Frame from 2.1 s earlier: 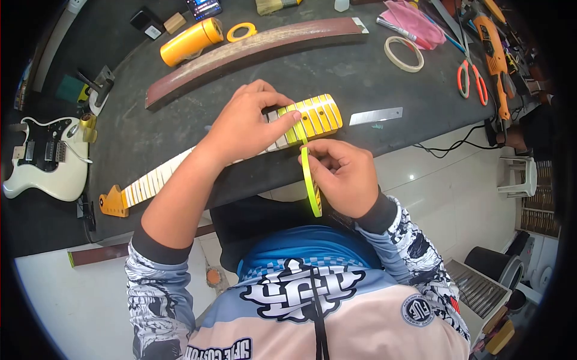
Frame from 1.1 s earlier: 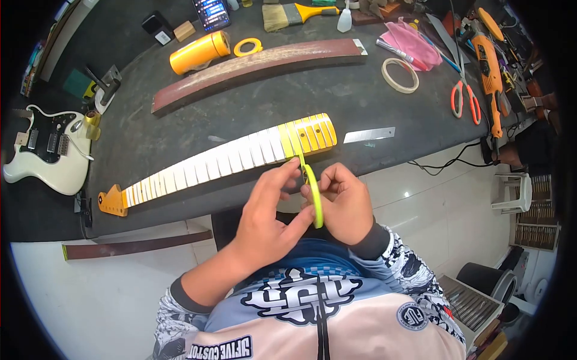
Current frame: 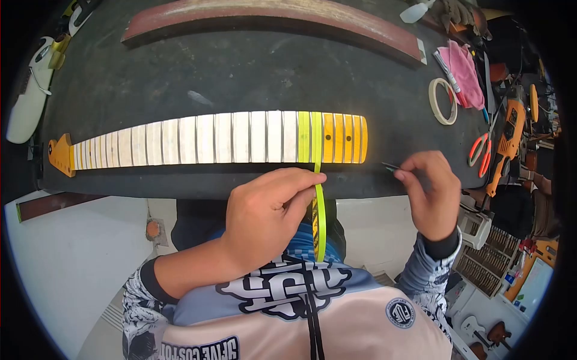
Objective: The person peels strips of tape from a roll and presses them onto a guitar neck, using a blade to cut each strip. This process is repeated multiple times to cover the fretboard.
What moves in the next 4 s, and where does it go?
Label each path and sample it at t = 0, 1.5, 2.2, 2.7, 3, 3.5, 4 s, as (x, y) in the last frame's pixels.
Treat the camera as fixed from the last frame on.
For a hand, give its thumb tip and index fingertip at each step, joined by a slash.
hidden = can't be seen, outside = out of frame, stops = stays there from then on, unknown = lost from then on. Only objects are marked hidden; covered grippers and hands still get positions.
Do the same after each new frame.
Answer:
neon yellow-green tape roll: (319, 222) (303, 254) (270, 281) (304, 297) (316, 306) (335, 313) (332, 283)
left hand: (305, 188)/(316, 175) (302, 224)/(316, 219) (279, 256)/(285, 248) (294, 276)/(312, 232) (321, 283)/(329, 267) (346, 286)/(347, 282) (346, 257)/(345, 247)
right hand: (401, 176)/(407, 167) (336, 174)/(344, 146) (330, 214)/(375, 180) (308, 281)/(332, 267) (332, 296)/(348, 292) (349, 307)/(364, 305) (313, 276)/(348, 240)

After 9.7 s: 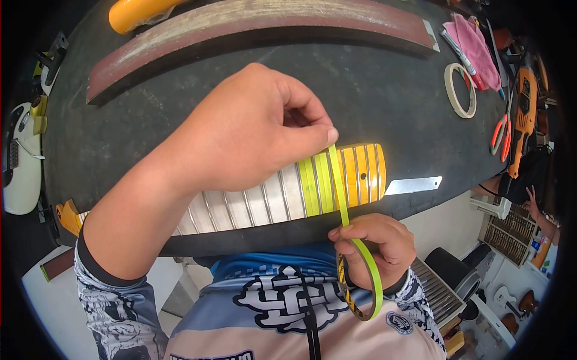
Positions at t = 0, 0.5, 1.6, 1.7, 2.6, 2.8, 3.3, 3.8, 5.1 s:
neon yellow-green tape roll: (359, 276) (356, 276) (345, 277) (347, 277) (343, 276) (344, 276) (336, 278) (335, 259) (328, 265)
left hand: (327, 135)/(316, 138) (327, 137)/(316, 139) (328, 137)/(318, 136) (328, 137)/(318, 136) (328, 136)/(316, 137) (328, 136)/(316, 137) (322, 135)/(309, 136) (322, 137)/(311, 135) (318, 138)/(321, 105)
right hand: (329, 242)/(340, 229) (333, 239)/(339, 227) (333, 236)/(335, 225) (334, 237)/(336, 226) (335, 236)/(335, 223) (337, 236)/(336, 224) (343, 245)/(344, 233) (341, 248)/(342, 228) (341, 252)/(342, 229)

